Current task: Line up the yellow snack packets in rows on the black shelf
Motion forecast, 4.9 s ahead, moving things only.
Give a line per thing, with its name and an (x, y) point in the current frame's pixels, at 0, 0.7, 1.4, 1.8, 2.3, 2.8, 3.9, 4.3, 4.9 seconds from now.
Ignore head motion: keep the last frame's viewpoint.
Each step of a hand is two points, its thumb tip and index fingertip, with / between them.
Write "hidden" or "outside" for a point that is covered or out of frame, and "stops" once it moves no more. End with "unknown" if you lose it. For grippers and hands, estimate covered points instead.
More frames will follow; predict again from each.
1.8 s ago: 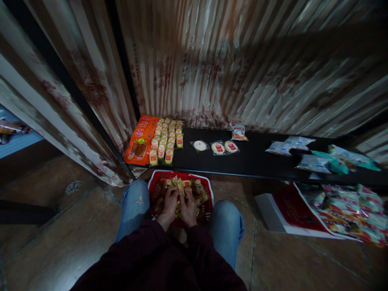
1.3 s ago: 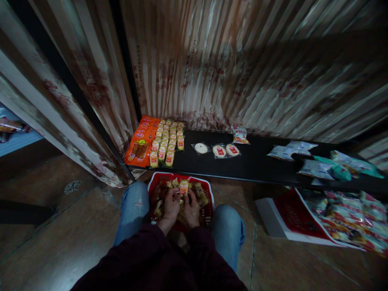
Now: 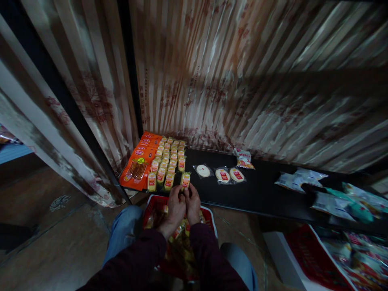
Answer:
yellow snack packet with red label: (186, 181) (183, 171) (182, 169) (183, 168) (182, 166) (181, 167) stops
left hand: (182, 197)/(185, 188) (188, 180)/(188, 176) (193, 179)/(195, 173) (185, 181)/(185, 172) (183, 185)/(183, 175) (185, 180)/(182, 171) (185, 189)/(184, 180) (184, 193)/(185, 187) (183, 203)/(186, 197)
right hand: (187, 188)/(187, 183) (185, 178)/(185, 173) (186, 177)/(185, 172) (187, 171)/(185, 166) (180, 171)/(179, 164) (184, 166)/(185, 162) (185, 174)/(186, 170) (187, 183)/(186, 177) (186, 196)/(183, 186)

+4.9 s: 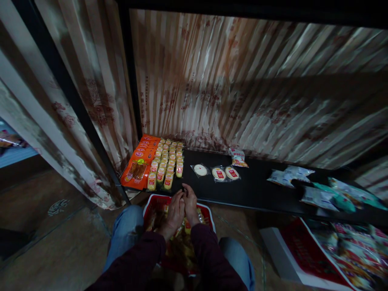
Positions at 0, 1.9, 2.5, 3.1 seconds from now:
left hand: (182, 200)/(185, 194) (176, 240)/(177, 237) (175, 236)/(175, 229) (174, 235)/(176, 225)
right hand: (185, 194)/(182, 185) (179, 239)/(177, 239) (178, 233)/(179, 227) (180, 231)/(179, 231)

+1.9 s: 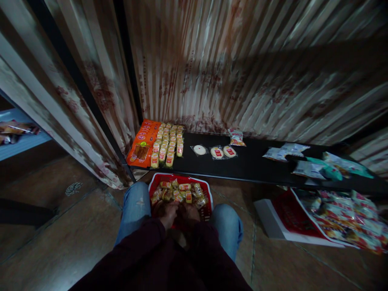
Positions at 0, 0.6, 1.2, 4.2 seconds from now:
left hand: (179, 207)/(179, 205) (178, 204)/(178, 200) (177, 203)/(179, 196) (182, 198)/(180, 196)
right hand: (181, 207)/(180, 208) (181, 202)/(181, 199) (182, 200)/(182, 201) unknown

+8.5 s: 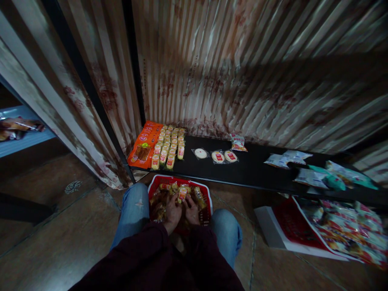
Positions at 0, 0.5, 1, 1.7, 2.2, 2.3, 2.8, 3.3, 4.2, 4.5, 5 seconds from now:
yellow snack packet with red label: (182, 193) (184, 183) (185, 172) (183, 163) (183, 160) (182, 160) (181, 158) stops
left hand: (177, 205)/(180, 194) (180, 197)/(182, 184) (181, 188)/(183, 175) (181, 179)/(183, 167) (182, 170)/(183, 164) (182, 170)/(182, 164) (182, 167)/(182, 162) (183, 168)/(182, 162) (184, 173)/(184, 164) (182, 172)/(184, 163) (181, 175)/(185, 164)
right hand: (183, 199)/(182, 196) (185, 189)/(184, 184) (185, 178)/(184, 174) (185, 168)/(184, 165) (184, 165)/(184, 163) (184, 165)/(183, 162) (183, 164)/(183, 160) (183, 163)/(182, 159) (189, 150)/(187, 149) (186, 147)/(184, 145) (188, 146)/(186, 145)

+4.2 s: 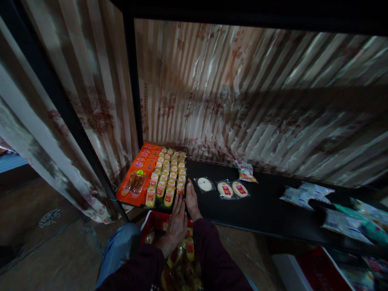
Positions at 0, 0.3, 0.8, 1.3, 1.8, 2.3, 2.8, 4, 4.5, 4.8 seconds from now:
left hand: (185, 213)/(184, 199) (182, 212)/(184, 198) (180, 215)/(185, 199) (178, 217)/(184, 198) (180, 224)/(187, 206) (178, 246)/(185, 225) (164, 275)/(170, 256) unknown
right hand: (190, 183)/(187, 179) (187, 179)/(184, 174) (189, 177)/(187, 173) (187, 172)/(186, 169) (193, 183)/(192, 178) (189, 211)/(185, 202) (178, 253)/(176, 248) (175, 253)/(176, 242) (179, 253)/(179, 243) (182, 253)/(181, 242)

